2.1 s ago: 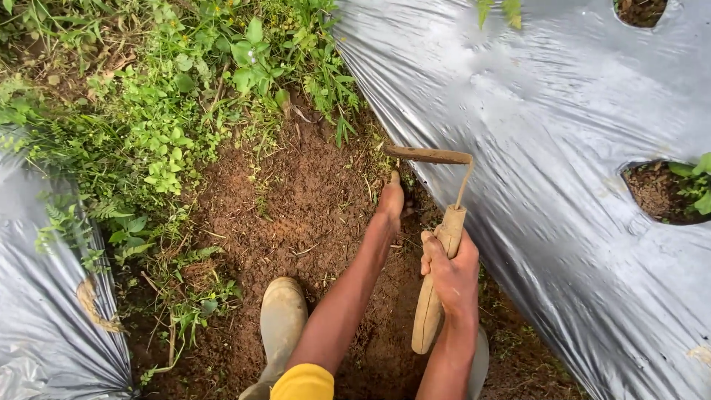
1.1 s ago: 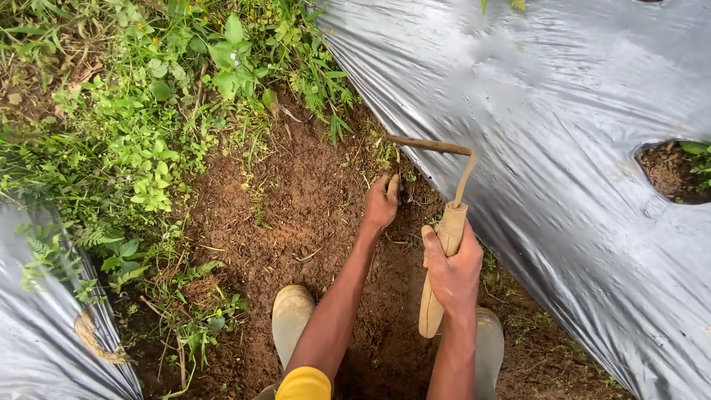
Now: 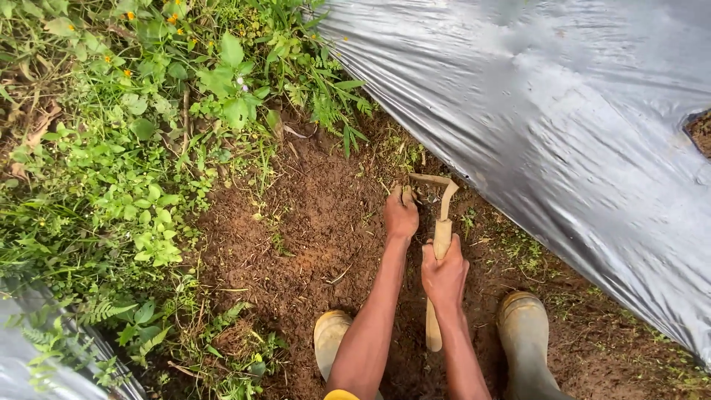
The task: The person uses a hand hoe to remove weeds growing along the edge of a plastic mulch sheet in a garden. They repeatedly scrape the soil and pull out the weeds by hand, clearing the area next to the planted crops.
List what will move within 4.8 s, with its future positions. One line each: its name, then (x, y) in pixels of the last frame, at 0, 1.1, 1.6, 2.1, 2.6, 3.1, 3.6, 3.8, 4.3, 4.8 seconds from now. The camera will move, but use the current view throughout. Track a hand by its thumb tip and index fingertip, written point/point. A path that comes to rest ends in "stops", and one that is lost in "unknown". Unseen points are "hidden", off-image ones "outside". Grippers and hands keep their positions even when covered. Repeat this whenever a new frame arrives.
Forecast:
hand hoe with wooden handle: (442, 237) (462, 233) (466, 236) (467, 233) (465, 233) (469, 235) (488, 235) stops
left hand: (409, 196)/(411, 194) (404, 183)/(394, 183) (394, 164)/(381, 160) (420, 165)/(393, 168) (410, 172)/(402, 162) (402, 183)/(416, 185) (412, 166)/(417, 174) (417, 168)/(420, 179) (415, 166)/(415, 173) (416, 155)/(415, 178)
right hand: (430, 250)/(436, 251) (449, 241)/(454, 248) (447, 241)/(452, 247) (449, 239)/(451, 245) (447, 238)/(448, 241) (450, 240)/(453, 244) (467, 239)/(468, 247) stops

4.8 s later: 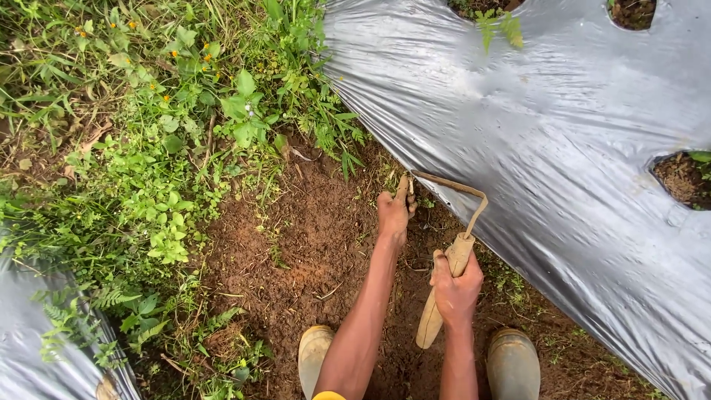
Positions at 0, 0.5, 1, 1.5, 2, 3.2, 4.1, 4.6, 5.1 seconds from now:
hand hoe with wooden handle: (460, 251) (456, 250) (457, 250) (457, 250) (456, 247) (453, 246) (455, 247) (441, 249) (441, 241)
left hand: (403, 177)/(402, 198) (392, 198)/(407, 214) (381, 162)/(372, 169) (389, 170)/(386, 185) (390, 181)/(382, 193) (395, 187)/(388, 176) (374, 176)/(387, 169) (382, 174)/(381, 187) (368, 187)/(387, 171)
right hand: (440, 255)/(441, 260) (440, 254)/(442, 259) (437, 255)/(438, 262) (437, 254)/(438, 261) (437, 253)/(438, 258) (434, 253)/(435, 258) (435, 250)/(435, 255) (420, 252)/(420, 255) (419, 253)/(420, 245)

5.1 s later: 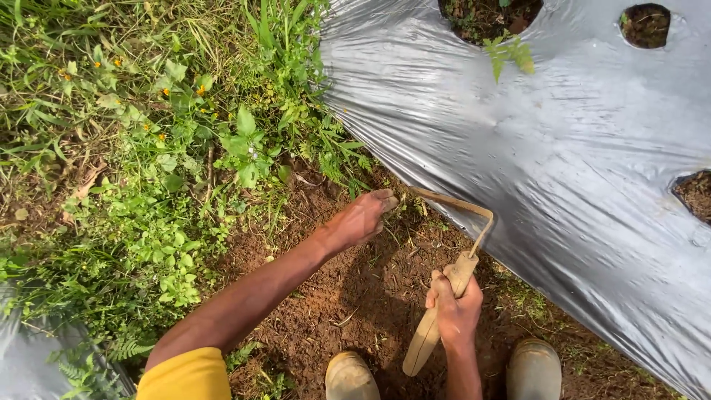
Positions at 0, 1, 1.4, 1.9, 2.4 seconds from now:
left hand: (379, 215)/(397, 197) (404, 198)/(398, 218) (392, 221)/(397, 222) (404, 197)/(409, 219) (400, 252)/(392, 275)

